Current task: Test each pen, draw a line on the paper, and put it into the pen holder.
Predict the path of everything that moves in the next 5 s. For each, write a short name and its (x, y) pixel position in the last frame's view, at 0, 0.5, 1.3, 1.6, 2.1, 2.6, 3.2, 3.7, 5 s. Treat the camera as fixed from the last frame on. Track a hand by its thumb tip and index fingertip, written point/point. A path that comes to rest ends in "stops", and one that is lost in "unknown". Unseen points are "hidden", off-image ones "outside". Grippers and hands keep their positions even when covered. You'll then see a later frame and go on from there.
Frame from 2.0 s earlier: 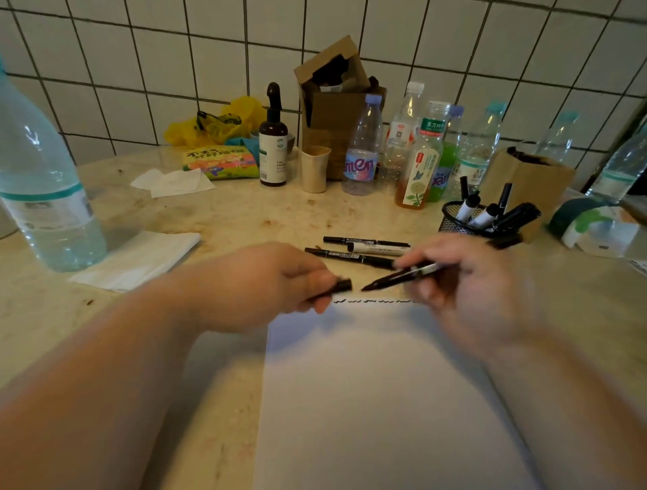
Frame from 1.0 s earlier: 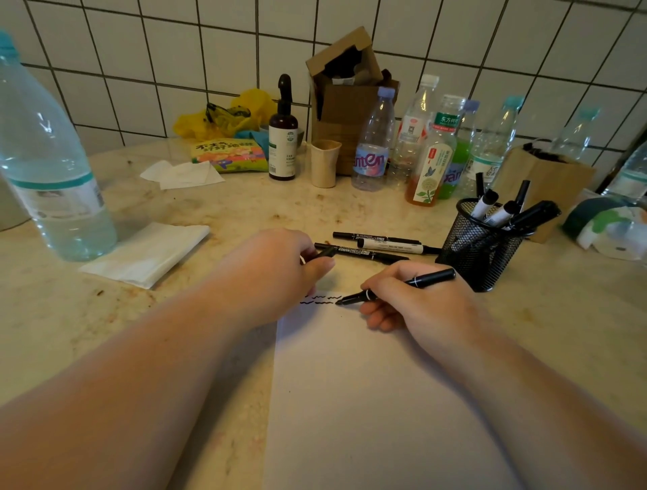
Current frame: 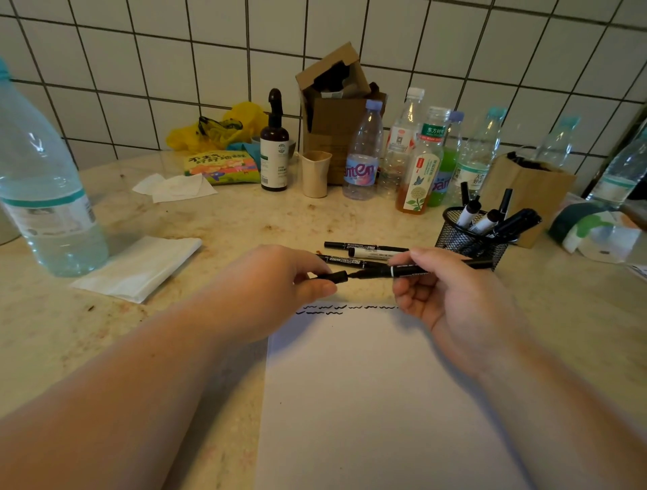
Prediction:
black marker pen: (417, 269) (394, 275) (482, 221) (516, 221) hidden hidden hidden hidden hidden
black marker pen: (352, 263) (352, 263) (352, 263) (352, 263) (352, 263) (348, 262) (387, 240) (397, 278) (405, 293)
left hand: (336, 279)/(339, 275) (336, 264)/(342, 285) (333, 254)/(332, 258) (336, 261)/(336, 269) (329, 269)/(327, 284) (300, 279)/(326, 283) (321, 266)/(332, 277) (358, 288)/(357, 302) (320, 266)/(311, 288)
right hand: (408, 251)/(388, 261) (389, 264)/(380, 271) (485, 213)/(464, 211) (515, 204)/(498, 198) (460, 214)/(449, 205) (368, 261)/(368, 258) (365, 264)/(371, 271) (394, 258)/(375, 276) (378, 288)/(375, 302)

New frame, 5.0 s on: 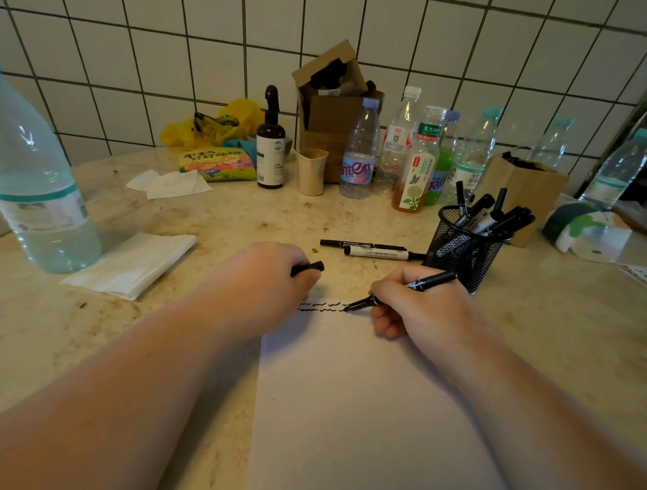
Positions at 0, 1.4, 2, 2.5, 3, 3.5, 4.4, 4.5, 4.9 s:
black marker pen: (400, 291) (386, 269) (436, 240) (495, 221) hidden hidden hidden hidden hidden
white marker with black cap: (383, 253) (383, 253) (383, 253) (383, 253) (383, 253) (369, 256) (419, 301) (412, 305) (399, 292)
left hand: (316, 263)/(307, 286) (336, 265)/(341, 278) (331, 287)/(330, 280) (329, 291)/(329, 293) (333, 291)/(331, 296) (337, 290)/(337, 293) (332, 286)/(336, 289) (332, 285)/(337, 286) (351, 281)/(360, 280)
right hand: (374, 286)/(370, 300) (393, 265)/(383, 266) (450, 227)/(423, 228) (500, 200)/(478, 202) (422, 200)/(415, 181) (386, 262)/(371, 245) (419, 294)/(421, 282) (401, 301)/(407, 287) (402, 291)/(370, 279)

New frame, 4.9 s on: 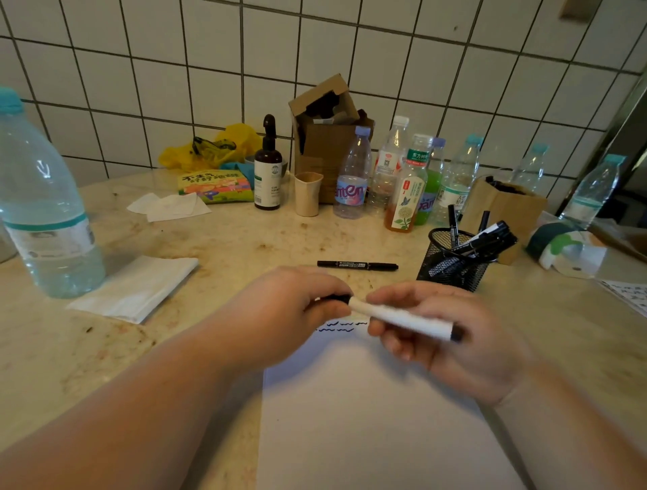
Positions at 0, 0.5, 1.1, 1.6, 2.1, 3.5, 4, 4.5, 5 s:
white marker with black cap: (394, 315) (417, 328) (426, 305) (407, 315) (405, 315) (378, 306) (375, 321) (499, 230) (483, 224)
left hand: (349, 302)/(357, 302) (362, 343)/(340, 369) (334, 282)/(320, 298) (322, 301)/(298, 324) (321, 302)/(296, 327) (339, 305)/(340, 308) (342, 311)/(338, 327) (343, 307)/(334, 316) (342, 310)/(333, 318)
right hand: (397, 312)/(367, 301) (400, 327)/(376, 337) (404, 288)/(395, 311) (380, 306)/(383, 321) (377, 308)/(380, 321) (396, 308)/(381, 303) (378, 323)/(381, 319) (518, 221)/(499, 217) (482, 195)/(484, 210)

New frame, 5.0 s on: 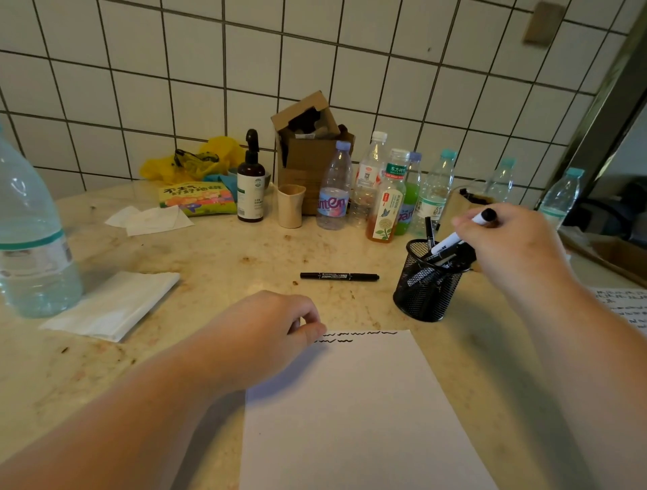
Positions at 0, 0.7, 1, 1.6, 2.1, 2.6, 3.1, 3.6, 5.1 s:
white marker with black cap: (455, 236) (438, 250) stops
black marker pen: (340, 276) (340, 276) (335, 276) (346, 272) (382, 321) (441, 314) (411, 323) (416, 324) (374, 326)
left hand: (324, 322)/(316, 330) (324, 325)/(319, 335) (319, 321)/(317, 330) (321, 323)/(316, 333) (344, 336)/(346, 337) (322, 349)/(309, 370) (315, 331)/(292, 353) (314, 330)/(294, 350) (321, 306)/(317, 328)
right hand: (453, 209)/(455, 223) (419, 206)/(409, 198) (352, 275)/(334, 262) (343, 273)/(338, 270) (375, 305)/(373, 320) (423, 301)/(427, 318) (387, 317)/(387, 331) (395, 320)/(395, 332) (379, 312)/(368, 324)

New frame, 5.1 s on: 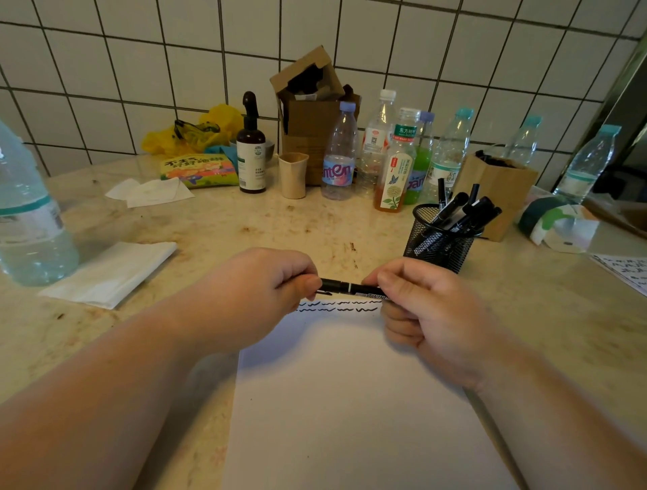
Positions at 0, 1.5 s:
black marker pen: (372, 291) (446, 215)
left hand: (316, 271)/(312, 294) (304, 275)/(310, 283)
right hand: (378, 277)/(366, 289) (454, 186)/(446, 198)

